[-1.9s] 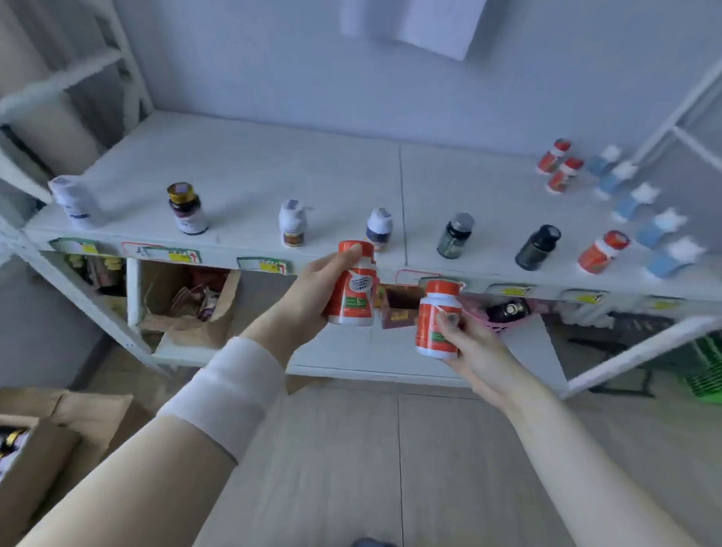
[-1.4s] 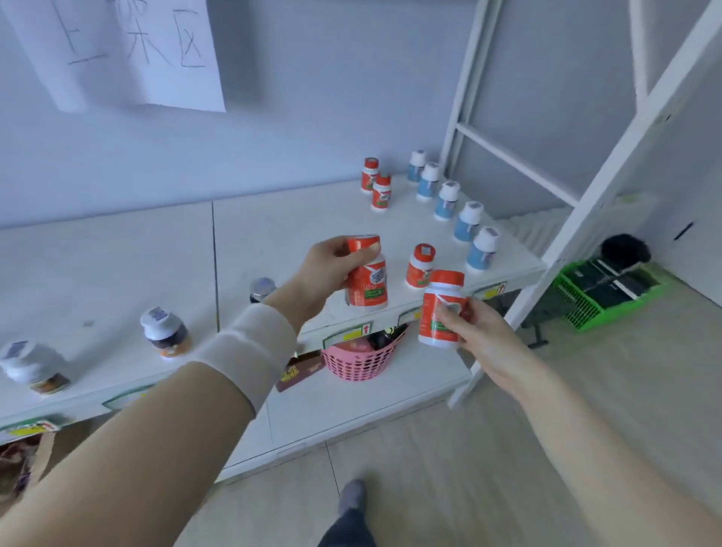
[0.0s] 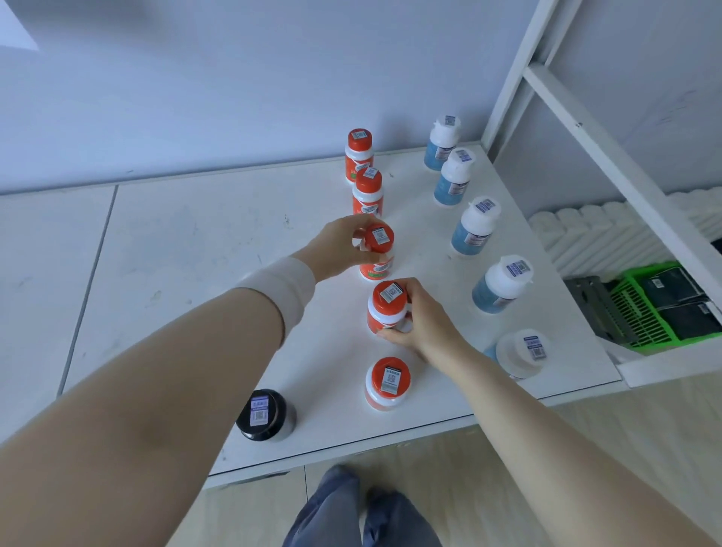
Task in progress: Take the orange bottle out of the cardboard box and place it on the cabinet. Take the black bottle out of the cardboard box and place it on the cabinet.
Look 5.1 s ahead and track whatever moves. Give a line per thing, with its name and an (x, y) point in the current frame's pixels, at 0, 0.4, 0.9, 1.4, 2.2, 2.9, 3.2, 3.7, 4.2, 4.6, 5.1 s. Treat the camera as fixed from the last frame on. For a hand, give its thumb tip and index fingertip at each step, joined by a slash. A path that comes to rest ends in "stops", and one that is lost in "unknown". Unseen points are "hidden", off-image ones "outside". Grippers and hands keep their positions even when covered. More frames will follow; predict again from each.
black bottle: (389, 294) hidden hidden hidden hidden outside outside outside outside outside outside
black bottle: (410, 293) hidden hidden hidden hidden outside outside outside outside outside outside
left hand: (384, 255)/(383, 224) (340, 239)/(335, 202) outside unknown
right hand: (373, 330)/(387, 285) (395, 316)/(411, 255) outside outside outside outside outside outside outside unknown

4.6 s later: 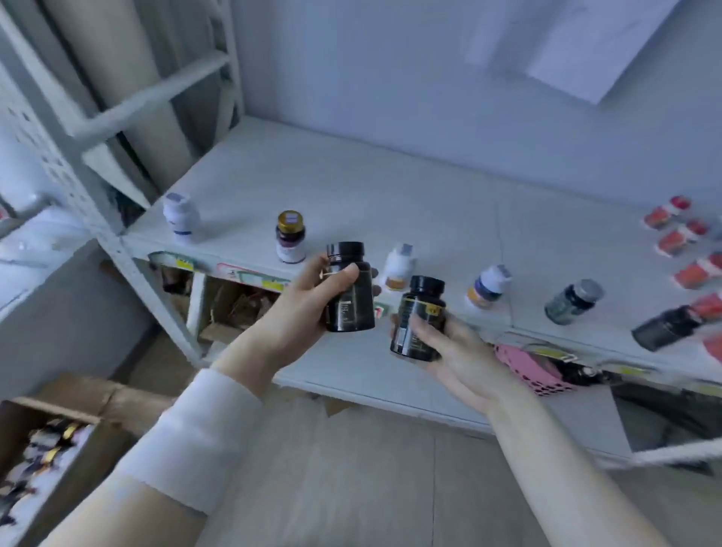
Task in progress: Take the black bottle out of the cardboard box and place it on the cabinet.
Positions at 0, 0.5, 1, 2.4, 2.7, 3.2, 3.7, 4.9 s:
black bottle: (349, 286) (652, 237) (633, 201) (610, 197) stops
black bottle: (419, 318) outside (664, 234) (618, 219) stops
left hand: (354, 270)/(361, 258) (668, 227)/(659, 214) (643, 202)/(635, 186) (597, 187)/(596, 161) (544, 204)/(536, 169) (156, 314)/(105, 264) outside outside
right hand: (407, 319)/(393, 308) (704, 293)/(702, 281) (650, 238)/(661, 226) (661, 218)/(668, 205) (613, 228)/(616, 187) (253, 280)/(234, 223) outside (35, 451)/(40, 422)

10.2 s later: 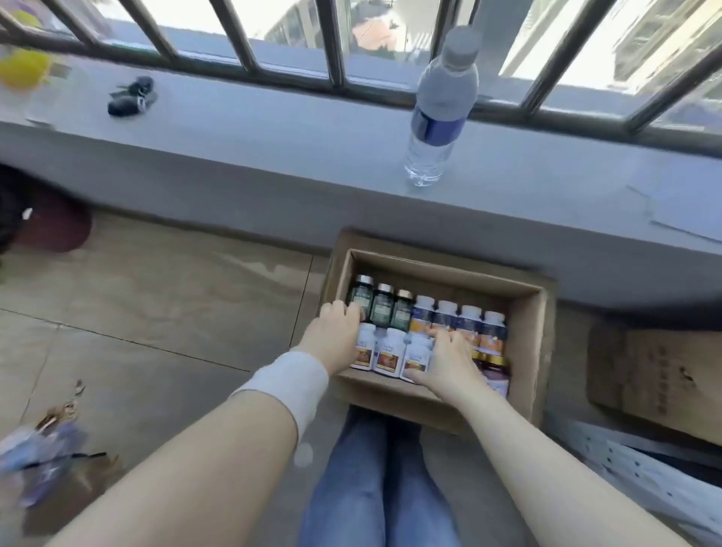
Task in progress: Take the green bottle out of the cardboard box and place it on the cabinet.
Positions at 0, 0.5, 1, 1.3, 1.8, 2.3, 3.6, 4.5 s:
green bottle with silver cap: (361, 295) (361, 307) (364, 304) (373, 293) outside hidden hidden hidden
green bottle with silver cap: (382, 305) (382, 305) (381, 301) (425, 305) outside hidden hidden hidden
left hand: (350, 340)/(357, 313) (370, 301)/(373, 278) (367, 308)/(366, 275) (388, 302)/(385, 252) outside unknown
right hand: (403, 366)/(431, 331) (375, 313)/(395, 284) (372, 305)/(388, 279) (413, 306)/(433, 282) outside unknown

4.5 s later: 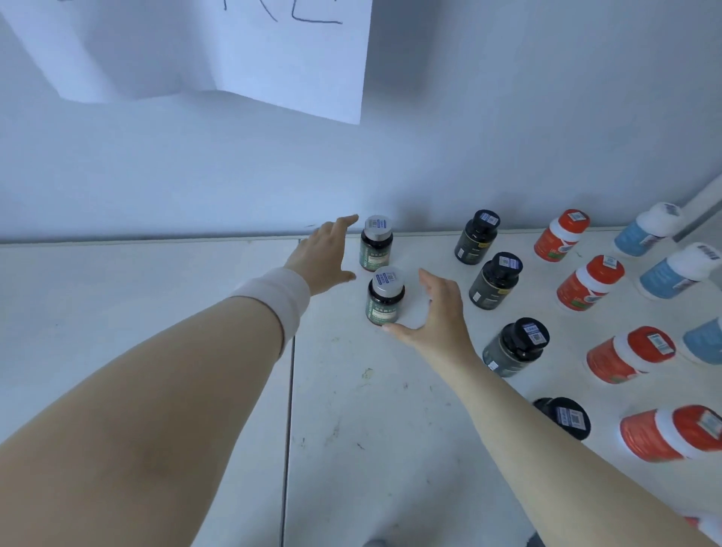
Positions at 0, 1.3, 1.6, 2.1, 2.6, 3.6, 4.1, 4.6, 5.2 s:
green bottle with silver cap: hidden hidden hidden outside outside hidden hidden outside (388, 347)
green bottle with silver cap: outside outside outside outside outside hidden hidden outside (415, 462)

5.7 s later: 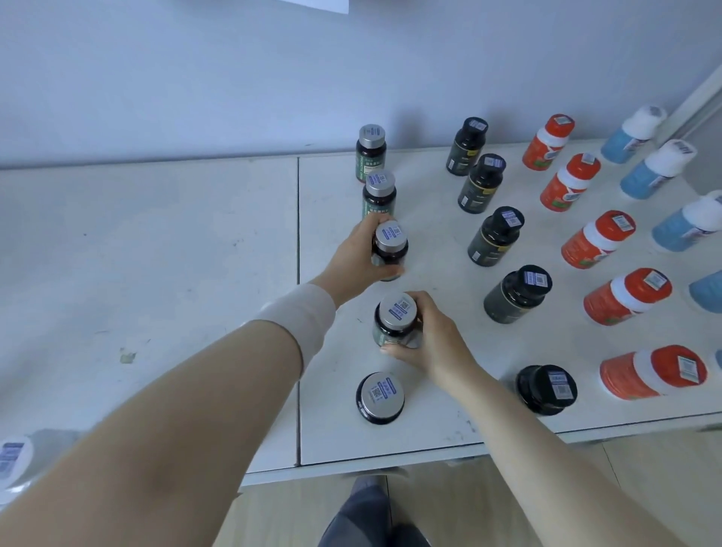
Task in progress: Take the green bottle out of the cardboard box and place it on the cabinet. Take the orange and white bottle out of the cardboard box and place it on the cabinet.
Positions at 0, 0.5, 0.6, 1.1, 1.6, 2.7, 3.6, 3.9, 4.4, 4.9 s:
white bottle with orange and blue label: hidden hidden hidden hidden hidden outside outside outside outside (170, 308)
white bottle with orange and blue label: hidden hidden hidden hidden hidden outside outside outside outside (276, 366)
left hand: (401, 272)/(391, 225) (297, 278)/(292, 213) (228, 301)/(218, 234) outside outside outside outside outside outside (104, 348)/(147, 313)
right hand: (382, 346)/(393, 303) (416, 320)/(435, 250) (382, 322)/(396, 237) outside outside outside outside outside outside (231, 394)/(246, 368)

